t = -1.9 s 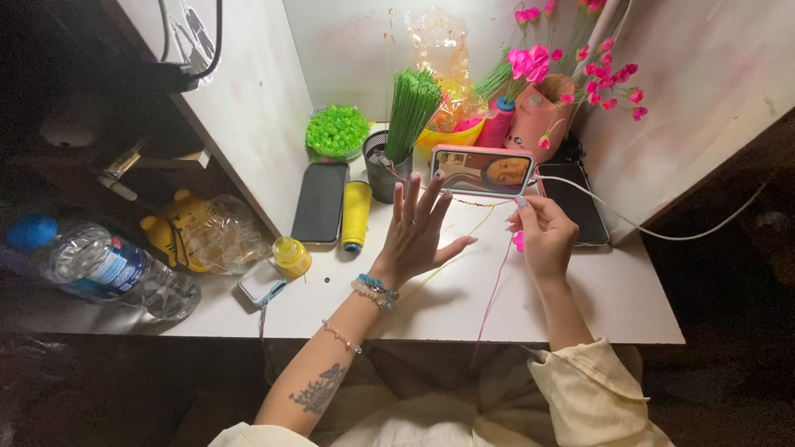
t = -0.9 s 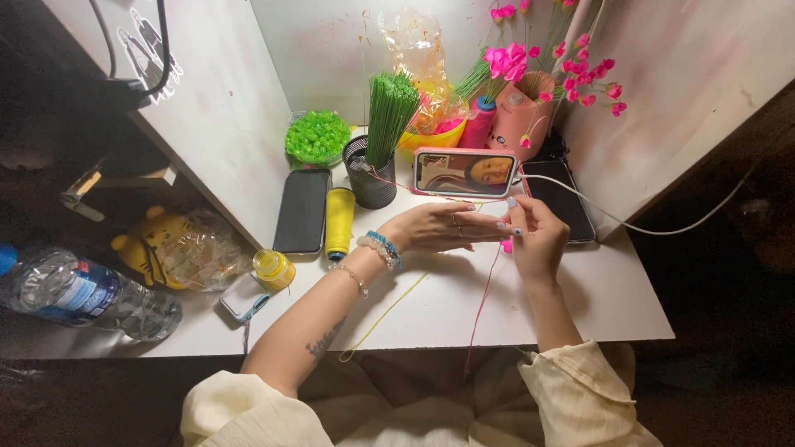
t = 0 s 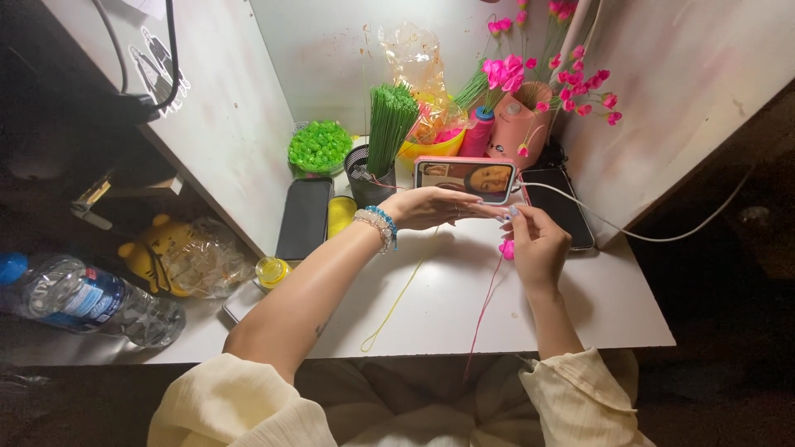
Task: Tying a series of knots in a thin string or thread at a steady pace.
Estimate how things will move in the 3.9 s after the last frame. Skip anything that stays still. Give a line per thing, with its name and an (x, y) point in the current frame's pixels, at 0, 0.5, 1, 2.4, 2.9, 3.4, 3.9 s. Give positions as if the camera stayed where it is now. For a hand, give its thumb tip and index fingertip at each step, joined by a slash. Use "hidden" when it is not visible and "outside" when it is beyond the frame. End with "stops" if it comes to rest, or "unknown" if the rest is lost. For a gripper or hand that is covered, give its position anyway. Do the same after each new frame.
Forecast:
pink and yellow knotted string: (487, 207) (489, 207) (489, 207) (365, 276) (355, 280) (336, 287) (374, 306)
left hand: (453, 217)/(487, 212) (452, 217)/(489, 215) (453, 225)/(487, 219) (368, 323)/(370, 300) (351, 321)/(356, 306) (341, 323)/(332, 301) (389, 413)/(398, 385)
right hand: (515, 212)/(512, 206) (516, 211)/(513, 207) (515, 213)/(513, 206) (427, 415)/(423, 418) unknown

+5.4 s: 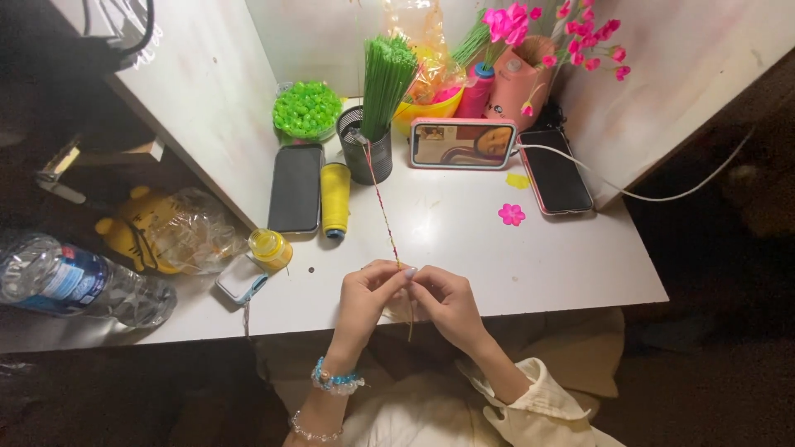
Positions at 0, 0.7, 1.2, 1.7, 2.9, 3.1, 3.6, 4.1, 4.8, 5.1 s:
pink and yellow knotted string: (395, 252) (386, 265) (388, 268) (387, 266) (385, 257) (385, 261) (394, 250) (391, 257) (390, 251) (387, 244)
left hand: (411, 274)/(411, 272) (393, 282)/(400, 284) (400, 305)/(405, 308) (360, 287)/(370, 288) (359, 277)/(374, 281) (357, 287)/(372, 291) (396, 282)/(394, 259) (369, 273)/(383, 285) (401, 277)/(404, 256) (412, 277)/(405, 254)

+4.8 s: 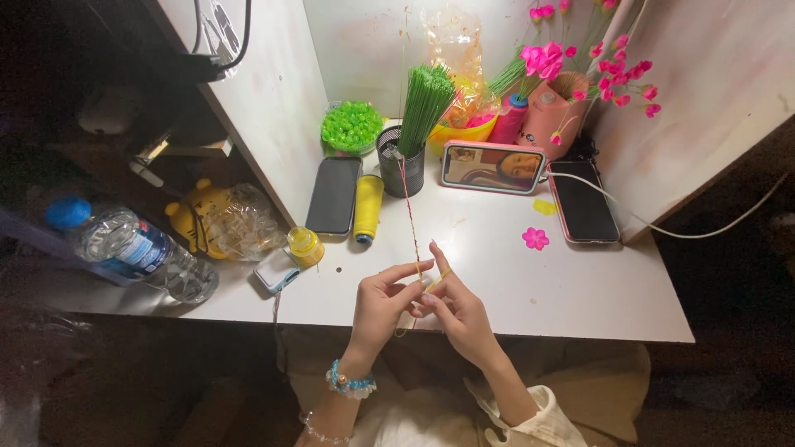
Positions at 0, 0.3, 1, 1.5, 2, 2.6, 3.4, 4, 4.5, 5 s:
pink and yellow knotted string: (417, 258) (416, 252) (413, 254) (408, 262) (400, 270) (415, 269) stops
left hand: (425, 283)/(430, 264) (435, 284)/(431, 263) (424, 277)/(423, 261) (406, 281)/(396, 263) (371, 300)/(366, 288) (186, 361)/(136, 350) (425, 297)/(418, 268) (410, 281)/(407, 259) (404, 275)/(401, 257) (398, 273)/(395, 258)

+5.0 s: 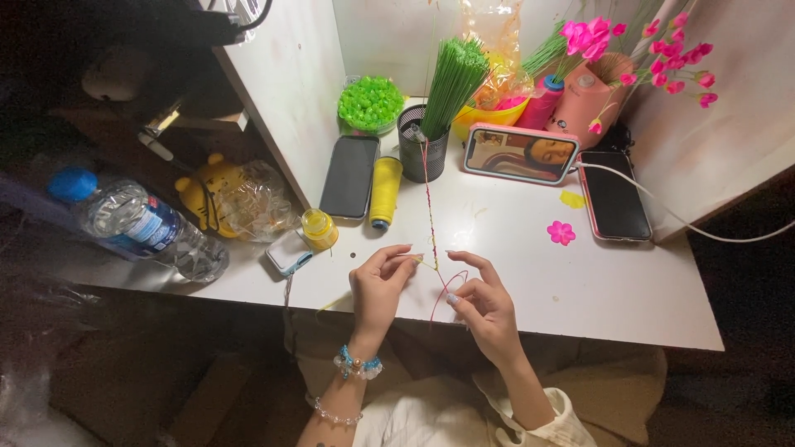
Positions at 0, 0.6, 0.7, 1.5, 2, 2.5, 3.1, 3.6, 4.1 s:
left hand: (416, 262)/(413, 247) (413, 260)/(411, 248) (418, 264)/(418, 255) (436, 306)/(438, 305) (427, 293)/(421, 280) (444, 278)/(447, 271) (426, 281)/(431, 287) (410, 296)/(429, 289) (455, 280)/(452, 256)

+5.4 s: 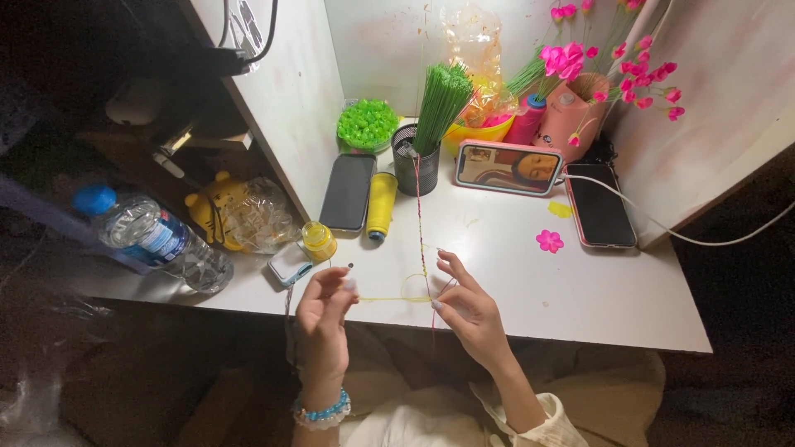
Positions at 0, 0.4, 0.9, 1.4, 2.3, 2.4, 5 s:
pink and yellow knotted string: (425, 273) (431, 276) (433, 256) (418, 246) (416, 248) (419, 243) (426, 249)
left hand: (348, 287)/(342, 273) (312, 288)/(296, 266) (432, 286)/(432, 256) (393, 245)/(416, 240) (387, 251)/(421, 251) (389, 251)/(422, 250) (393, 254)/(424, 252)
right hand: (437, 303)/(437, 315) (438, 302)/(437, 311) (442, 294)/(438, 294) (463, 372)/(460, 347) (605, 361)/(600, 345) (619, 368)/(613, 352) outside

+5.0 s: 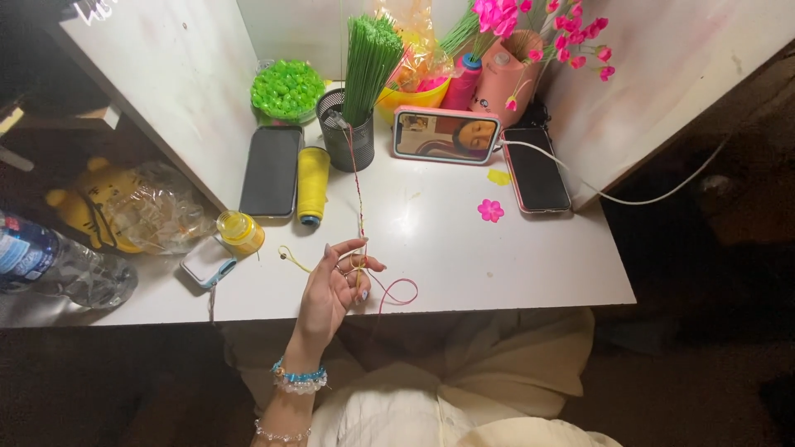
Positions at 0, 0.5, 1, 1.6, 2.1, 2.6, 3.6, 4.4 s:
pink and yellow knotted string: (363, 238) (359, 238) (357, 236) (370, 259) (375, 258) (373, 259) stops
left hand: (326, 248)/(361, 241) (325, 251)/(362, 244) (332, 255)/(360, 245) (375, 296)/(364, 244) (342, 278)/(342, 237) (333, 274)/(328, 242) (380, 327)/(387, 332) (423, 285)/(433, 290)
right hand: outside (375, 286)/(386, 249) (376, 279)/(378, 288) (383, 305)/(386, 313) (385, 307)/(390, 316) (386, 305)/(394, 315) (394, 315)/(389, 328) (396, 376)/(390, 385)

